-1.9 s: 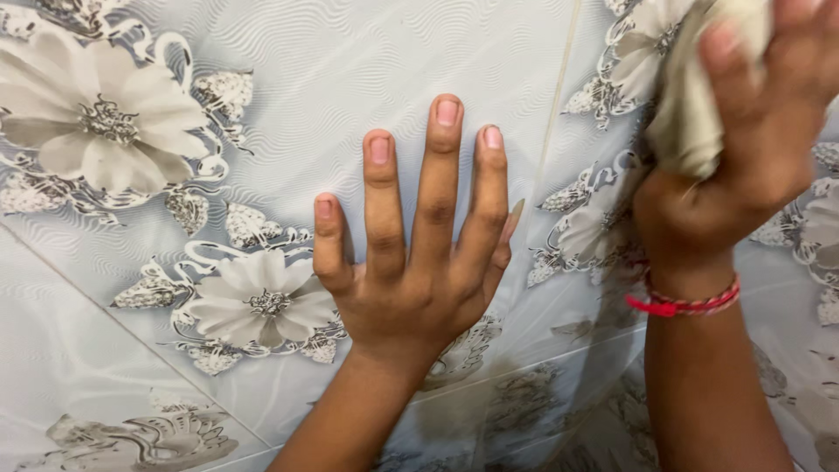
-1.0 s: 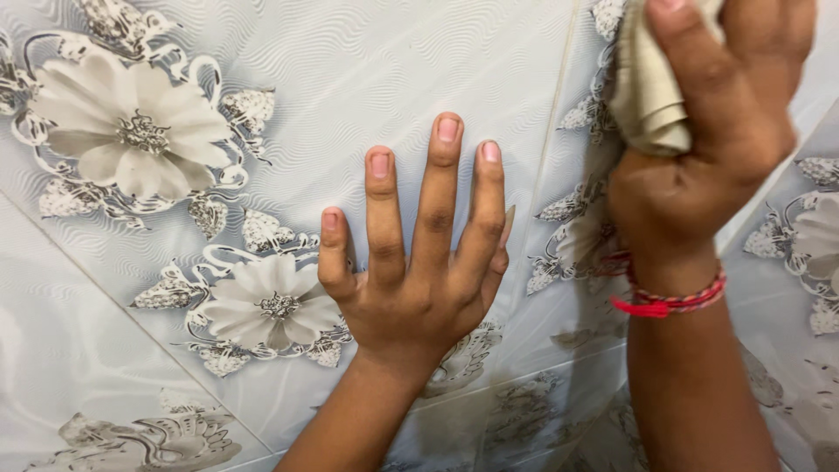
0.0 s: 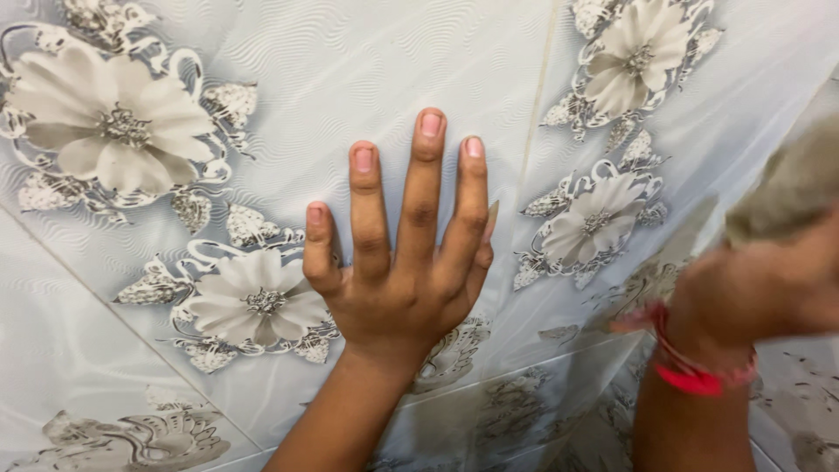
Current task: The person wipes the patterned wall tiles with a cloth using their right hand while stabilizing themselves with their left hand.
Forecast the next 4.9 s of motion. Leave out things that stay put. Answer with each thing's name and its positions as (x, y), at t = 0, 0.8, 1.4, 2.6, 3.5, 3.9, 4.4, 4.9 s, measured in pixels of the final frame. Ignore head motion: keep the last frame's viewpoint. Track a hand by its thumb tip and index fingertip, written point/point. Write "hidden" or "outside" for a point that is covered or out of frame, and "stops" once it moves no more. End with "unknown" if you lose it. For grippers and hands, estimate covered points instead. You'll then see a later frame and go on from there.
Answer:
folded beige cloth: (793, 186) (680, 72) (708, 78) (635, 133) (699, 92) (611, 144) (662, 72) (696, 95)
right hand: (835, 133)/outside (664, 72)/(681, 15) (685, 80)/(703, 31) (571, 173)/(583, 132) (662, 104)/(679, 64) (571, 194)/(567, 137) (666, 93)/outside (703, 109)/(712, 62)

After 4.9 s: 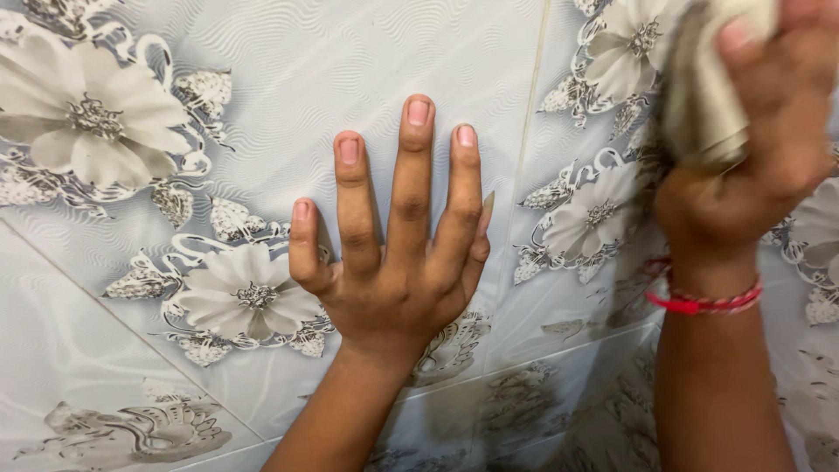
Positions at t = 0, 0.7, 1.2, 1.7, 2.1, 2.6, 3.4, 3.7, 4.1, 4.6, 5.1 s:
folded beige cloth: (714, 76) (651, 100) (649, 83) (795, 41) (730, 130) (737, 117) (721, 130) (676, 176) (750, 91) (717, 116) (597, 201)
left hand: (460, 207)/(454, 136) (464, 206)/(451, 130) (458, 202)/(448, 133) (468, 203)/(449, 132) (465, 208)/(448, 137) (466, 207)/(444, 134) (451, 209)/(446, 137) (457, 206)/(440, 138) (454, 211)/(441, 140) (446, 206)/(438, 141) (442, 211)/(433, 148)
right hand: (721, 91)/(733, 39) (628, 131)/(644, 82) (627, 110)/(647, 51) (791, 76)/(797, 10) (717, 129)/(767, 79) (740, 138)/(765, 86) (699, 132)/(715, 107) (669, 167)/(680, 141) (756, 80)/(774, 37) (715, 115)/(757, 61) (551, 245)/(569, 196)

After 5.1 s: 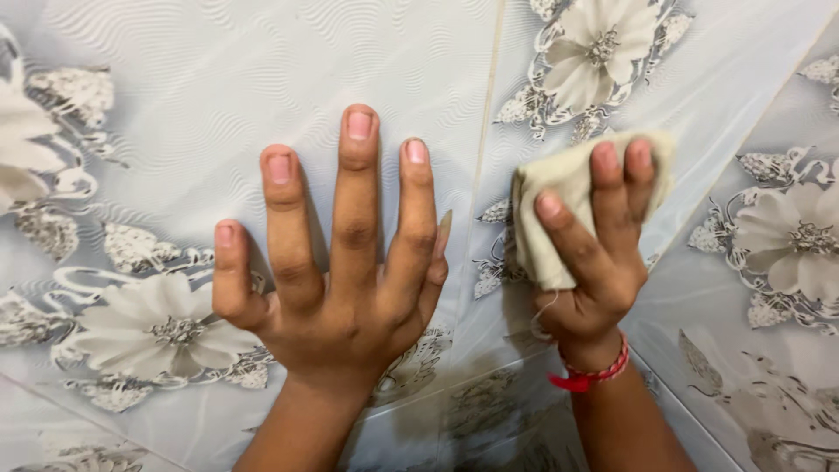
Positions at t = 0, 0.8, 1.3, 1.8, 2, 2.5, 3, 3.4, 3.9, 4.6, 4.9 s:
folded beige cloth: (579, 199) (519, 261) (595, 83) (546, 242) (588, 114) (592, 118) (550, 235) (552, 88) (536, 177) (586, 153) (579, 107)
left hand: (414, 222)/(399, 146) (408, 228)/(402, 139) (400, 227)/(397, 141) (390, 258)/(389, 139) (401, 265)/(390, 148) (389, 258)/(395, 140) (355, 250)/(361, 141) (336, 237)/(343, 148) (344, 246)/(357, 151) (348, 248)/(357, 149) (381, 259)/(364, 157)
right hand: (530, 247)/(551, 195) (470, 287)/(477, 252) (551, 98)/(564, 55) (492, 268)/(494, 238) (543, 155)/(536, 94) (560, 147)/(542, 84) (506, 266)/(505, 228) (537, 104)/(543, 43) (517, 174)/(523, 133) (549, 174)/(564, 123) (574, 121)/(577, 57)

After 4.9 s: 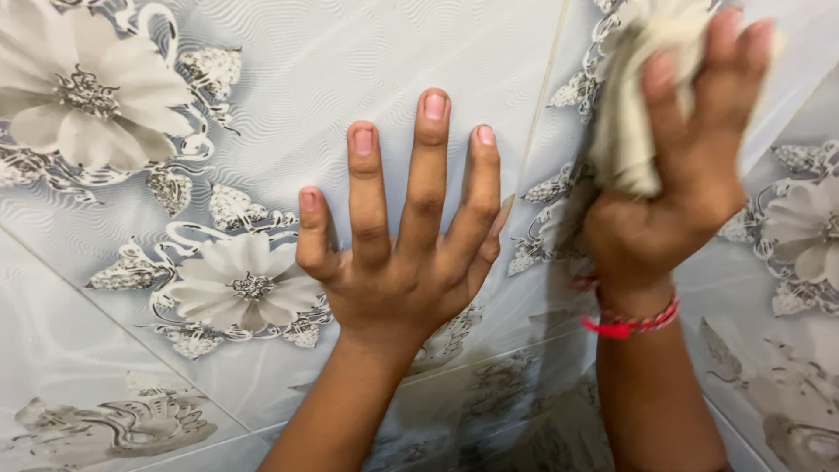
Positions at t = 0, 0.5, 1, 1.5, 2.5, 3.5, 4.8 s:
folded beige cloth: (649, 98) (708, 89) (609, 178) (610, 122) (624, 158) (661, 88) (722, 95)
left hand: (485, 209)/(474, 128) (505, 216)/(483, 123) (697, 444)/(716, 386) (527, 185)/(467, 98) (478, 156)/(456, 83) (463, 168)/(458, 86) (464, 160)/(455, 95)
right hand: (641, 110)/(654, 57) (679, 109)/(696, 66) (562, 220)/(569, 172) (547, 148)/(574, 96) (581, 168)/(594, 138) (670, 99)/(686, 42) (708, 96)/(744, 49)

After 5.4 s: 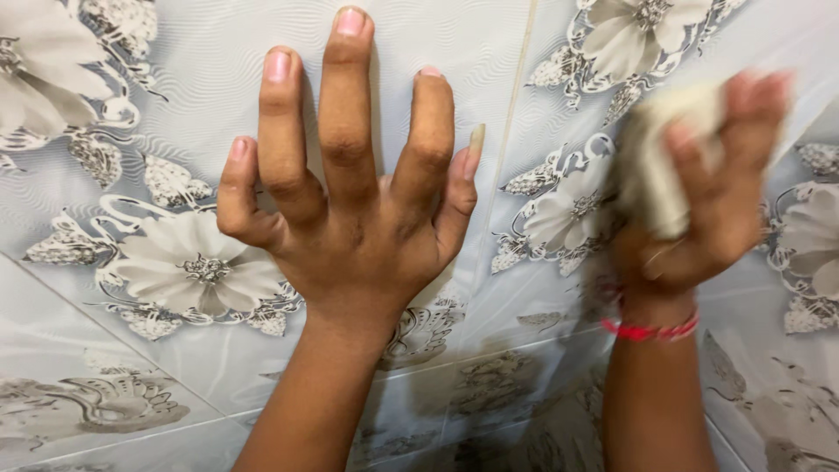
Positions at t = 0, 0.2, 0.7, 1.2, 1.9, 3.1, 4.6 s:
folded beige cloth: (671, 151) (780, 79) (651, 222) (709, 157) (669, 147) (580, 220) (628, 222)
left hand: (437, 154)/(427, 74) (445, 154)/(430, 77) (442, 160)/(425, 80) (450, 160)/(422, 91) (446, 163)/(421, 81) (436, 161)/(425, 64) (439, 179)/(426, 75)
right hand: (633, 157)/(660, 124) (758, 90)/(799, 28) (636, 221)/(672, 191) (703, 172)/(729, 121) (631, 177)/(677, 128) (515, 235)/(521, 215) (591, 250)/(612, 206)

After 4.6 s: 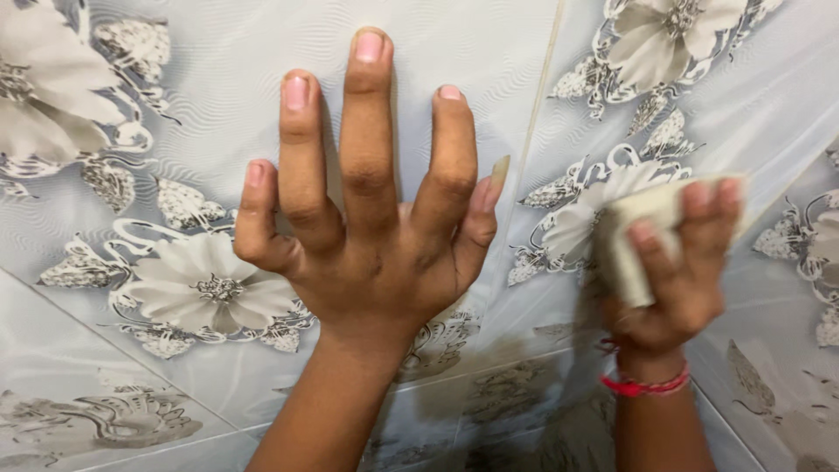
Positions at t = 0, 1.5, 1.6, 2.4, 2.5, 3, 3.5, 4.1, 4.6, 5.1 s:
folded beige cloth: (653, 233) (636, 241) (708, 172) (705, 188) (682, 189) (649, 242) (637, 273) (691, 241) (618, 380) (584, 390)
left hand: (463, 197)/(450, 94) (465, 173)/(442, 89) (462, 174)/(441, 86) (478, 172)/(446, 95) (478, 173)/(446, 93) (469, 173)/(441, 93) (472, 170)/(440, 93) (462, 185)/(436, 100) (540, 432)/(507, 373) (590, 407)/(614, 388)
right hand: (613, 260)/(636, 218) (605, 232)/(629, 212) (677, 186)/(715, 147) (680, 190)/(712, 160) (669, 196)/(696, 164) (611, 263)/(637, 226) (612, 276)/(652, 253) (678, 265)/(707, 213) (644, 394)/(646, 360) (608, 356)/(642, 316)

